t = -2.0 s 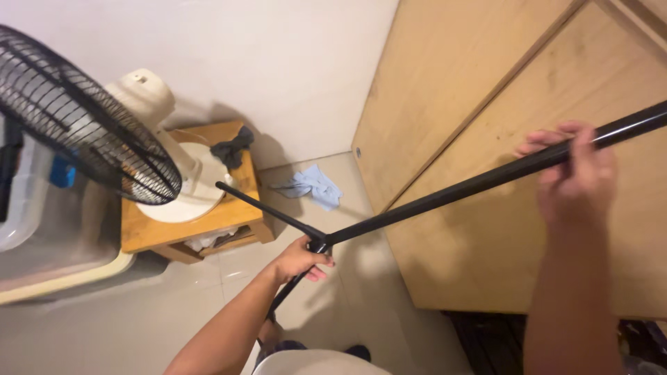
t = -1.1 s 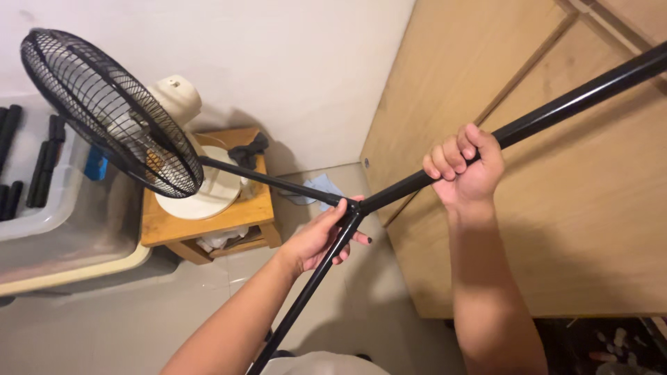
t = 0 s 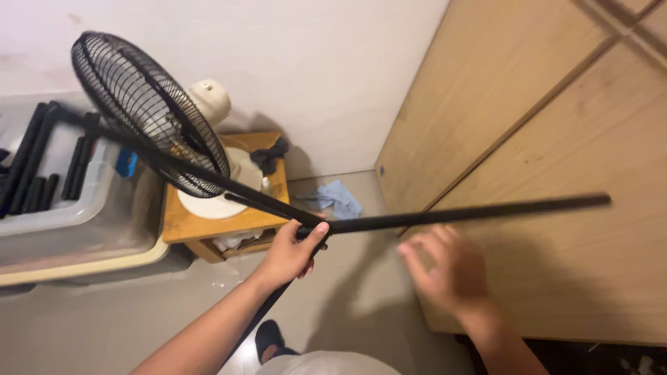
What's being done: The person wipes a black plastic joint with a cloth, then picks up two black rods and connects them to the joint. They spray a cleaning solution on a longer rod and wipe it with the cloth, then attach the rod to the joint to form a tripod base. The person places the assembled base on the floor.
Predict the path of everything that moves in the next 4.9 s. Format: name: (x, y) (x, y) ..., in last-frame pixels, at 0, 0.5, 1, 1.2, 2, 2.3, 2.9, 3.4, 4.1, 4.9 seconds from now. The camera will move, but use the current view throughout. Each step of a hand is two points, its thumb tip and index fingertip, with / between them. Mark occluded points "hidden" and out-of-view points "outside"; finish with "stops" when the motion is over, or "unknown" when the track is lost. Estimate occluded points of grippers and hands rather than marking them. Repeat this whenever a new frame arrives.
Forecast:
black tripod base with pole: (318, 226) (327, 261) (339, 286) (340, 281) (354, 276) (356, 276) (374, 248) (393, 273) (394, 277) (384, 255)
left hand: (325, 227)/(324, 222) (338, 254)/(332, 237) (351, 280)/(346, 285) (355, 280)/(348, 284) (361, 253)/(360, 279) (366, 253)/(361, 278) (351, 273)/(335, 258) (352, 289)/(337, 282) (361, 300)/(348, 293) (354, 182)/(349, 216)
right hand: (402, 248)/(416, 246) (368, 275)/(383, 258) (366, 288)/(393, 289) (368, 275)/(396, 291) (389, 265)/(399, 285) (392, 265)/(405, 295) (403, 251)/(414, 280) (370, 260)/(384, 279) (373, 272)/(388, 247) (366, 256)/(405, 224)

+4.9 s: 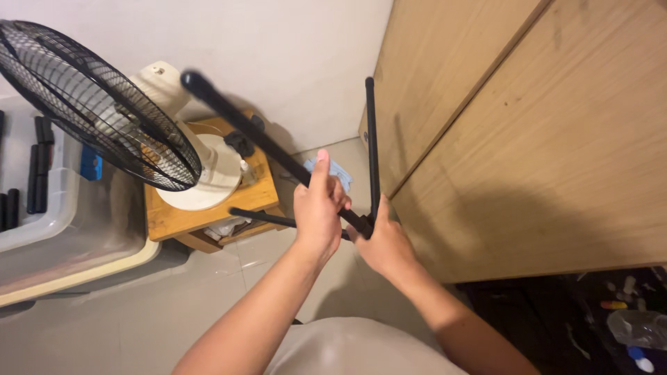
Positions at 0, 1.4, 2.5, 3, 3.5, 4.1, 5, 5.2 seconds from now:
black tripod base with pole: (368, 227) (378, 177) (376, 169) (366, 171) (361, 194) (346, 197) (349, 208) (351, 218)
left hand: (324, 158)/(324, 193) (367, 182)/(354, 170) (403, 151)/(396, 188) (396, 160)/(384, 187) (340, 236)/(330, 241) (334, 228)/(332, 239) (314, 199)/(318, 211) (294, 205)/(301, 217)
right hand: (351, 230)/(387, 192) (359, 186)/(390, 167) (532, 130)/(508, 183) (498, 145)/(479, 180) (446, 157)/(431, 178) (350, 248)/(356, 222) (361, 200)/(366, 192) (360, 195)/(366, 189)

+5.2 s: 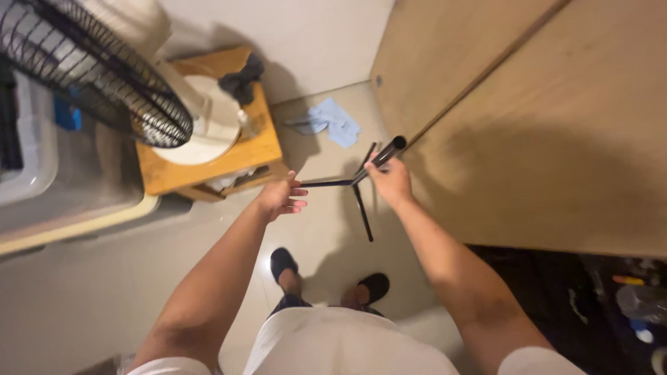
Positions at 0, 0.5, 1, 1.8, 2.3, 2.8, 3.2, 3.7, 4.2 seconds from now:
black tripod base with pole: (354, 182) (357, 190) (352, 192) (347, 193) (347, 208) stops
left hand: (292, 173)/(300, 185) (271, 193)/(280, 203) (278, 193)/(285, 205) (279, 193)/(285, 202) (279, 196)/(285, 205) (240, 204)/(248, 208) (159, 244)/(171, 240) (9, 263)/(16, 260) outside
right hand: (367, 165)/(374, 157) (367, 170)/(372, 164) (364, 168)/(370, 163) (363, 187)/(372, 154) (367, 195)/(373, 157) (362, 183)/(373, 158) (305, 186)/(303, 172) (198, 182)/(196, 178) (77, 196)/(79, 200)

